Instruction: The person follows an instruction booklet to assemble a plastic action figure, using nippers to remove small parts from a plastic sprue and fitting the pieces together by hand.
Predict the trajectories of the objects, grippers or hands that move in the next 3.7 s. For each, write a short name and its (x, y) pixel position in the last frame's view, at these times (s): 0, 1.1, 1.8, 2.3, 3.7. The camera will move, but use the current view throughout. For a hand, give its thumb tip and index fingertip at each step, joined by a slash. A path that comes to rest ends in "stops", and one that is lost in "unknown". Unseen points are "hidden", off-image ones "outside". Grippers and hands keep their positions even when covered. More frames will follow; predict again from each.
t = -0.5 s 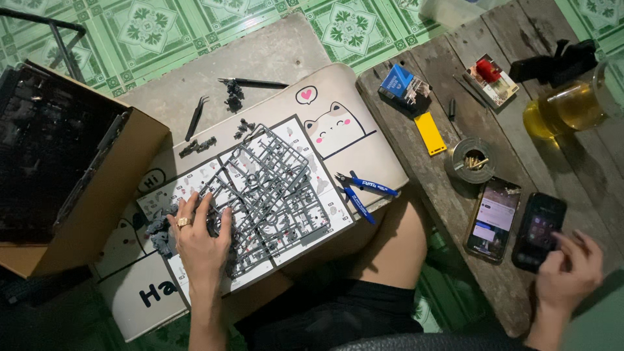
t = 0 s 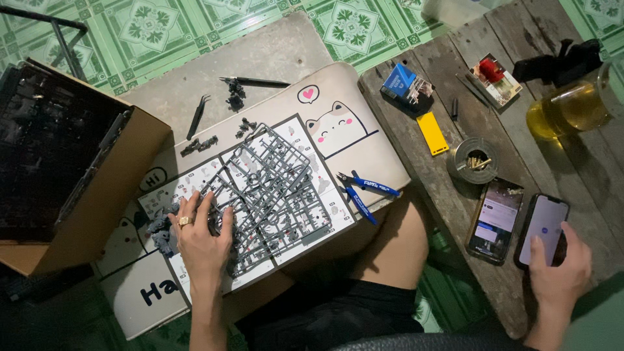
gray plastic sprue frame: (251, 183) (200, 196) (242, 198) (241, 212) (239, 212)
left hand: (229, 211)/(212, 195) (167, 232)/(131, 221) (187, 224)/(176, 202) (175, 223)/(167, 204) (178, 220)/(170, 204)
right hand: (536, 241)/(564, 224) (310, 215)/(304, 200) (367, 199)/(363, 188) (565, 223)/(564, 214) (542, 230)/(548, 214)

